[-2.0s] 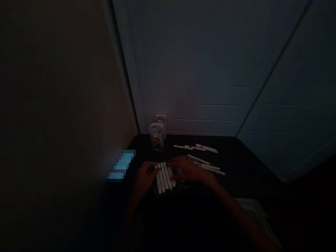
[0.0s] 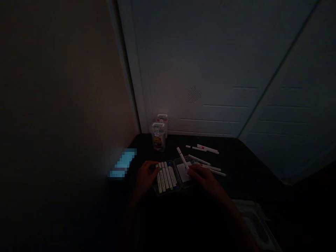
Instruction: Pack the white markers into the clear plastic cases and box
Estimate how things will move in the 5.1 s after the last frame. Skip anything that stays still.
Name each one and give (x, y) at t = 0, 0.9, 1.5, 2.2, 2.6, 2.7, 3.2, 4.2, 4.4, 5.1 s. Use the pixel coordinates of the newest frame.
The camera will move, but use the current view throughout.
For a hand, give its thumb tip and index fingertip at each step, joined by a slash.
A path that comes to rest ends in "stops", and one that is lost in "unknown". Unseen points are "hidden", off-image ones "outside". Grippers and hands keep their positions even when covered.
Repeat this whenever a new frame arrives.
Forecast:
white marker with pale band: (183, 160) (176, 172) stops
white marker with green end: (200, 160) (200, 160) (200, 160) (200, 160) (200, 160) (200, 160) (200, 160) (195, 152) (191, 157) (183, 167)
right hand: (188, 170)/(184, 170) (180, 180)/(176, 179) (178, 180)/(173, 179) (201, 153)/(199, 150) (201, 153)/(200, 148) (201, 152)/(200, 148) (202, 153)/(200, 151) (199, 156)/(197, 152) (194, 162)/(193, 153) (185, 175)/(185, 172)

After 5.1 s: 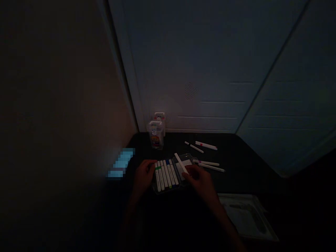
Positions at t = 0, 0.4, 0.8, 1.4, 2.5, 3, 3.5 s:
white marker with green end: (182, 165) (184, 164) (186, 165) (182, 164) (178, 170) stops
right hand: (184, 172)/(184, 169) (187, 168)/(186, 162) (190, 169)/(186, 165) (186, 172)/(183, 167) (180, 175)/(177, 173) (181, 175)/(176, 170) (183, 173)/(179, 169)

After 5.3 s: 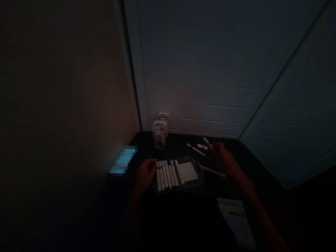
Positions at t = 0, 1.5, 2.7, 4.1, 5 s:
white marker with purple band: (209, 144) (160, 165) (158, 160) (157, 164) (155, 157)
white marker with green band: (162, 176) (162, 176) hidden hidden (157, 164)
left hand: (156, 164)/(158, 161) (156, 166)/(158, 159) (157, 164)/(153, 154) (156, 164)/(156, 155) (155, 164)/(147, 150)
right hand: (207, 149)/(205, 148) (167, 195)/(158, 167) (158, 186)/(156, 162) (165, 194)/(158, 165) (157, 174)/(156, 161)

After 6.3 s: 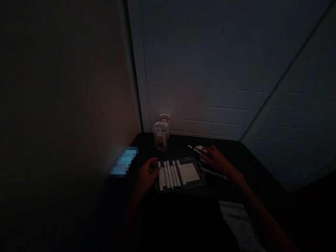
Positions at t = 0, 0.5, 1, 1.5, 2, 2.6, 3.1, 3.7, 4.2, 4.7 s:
white marker with purple band: (205, 150) (186, 162) (168, 152) (169, 165) (165, 170) (165, 173) stops
white marker with green band: (208, 163) (216, 165) stops
right hand: (201, 155)/(198, 151) (184, 157)/(174, 163) (166, 153)/(166, 138) (166, 163)/(165, 151) (163, 166)/(160, 155) (161, 166)/(160, 157) (162, 165)/(160, 157) (163, 169)/(159, 160) (162, 171)/(160, 163) (166, 176)/(161, 167)

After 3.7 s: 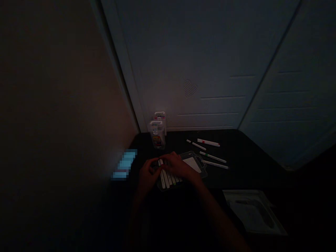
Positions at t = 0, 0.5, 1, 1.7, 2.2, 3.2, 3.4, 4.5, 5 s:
white marker with black band: (196, 145) (196, 145) (196, 145) (196, 145) (196, 145) (197, 146) (198, 142) (186, 165) (188, 164)
left hand: (161, 167)/(158, 160) (161, 168)/(160, 160) (162, 168)/(161, 160) (162, 168)/(161, 161) (159, 163)/(156, 158) (154, 161)/(153, 160) stops
right hand: (163, 167)/(159, 159) (162, 170)/(160, 162) (167, 174)/(162, 166) (190, 149)/(187, 146) (208, 157)/(207, 156) (201, 148)/(201, 147) (202, 145)/(202, 145) (189, 166)/(186, 163) (188, 168)/(187, 164)

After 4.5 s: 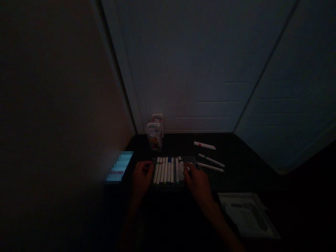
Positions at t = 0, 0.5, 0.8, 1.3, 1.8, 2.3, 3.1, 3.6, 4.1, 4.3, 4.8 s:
plain white marker: (211, 167) (211, 167) (211, 167) (211, 167) (211, 167) (207, 165) (199, 167) (171, 177) (169, 179) (180, 168) (184, 166)
right hand: (185, 169)/(182, 166) (184, 170)/(183, 167) (180, 173)/(178, 170) (182, 173)/(180, 165) (181, 179)/(177, 167) (203, 167)/(201, 163) (201, 166)/(198, 160) (178, 172)/(177, 166) (173, 183)/(169, 179) (182, 171)/(179, 170) (185, 167)/(182, 166)

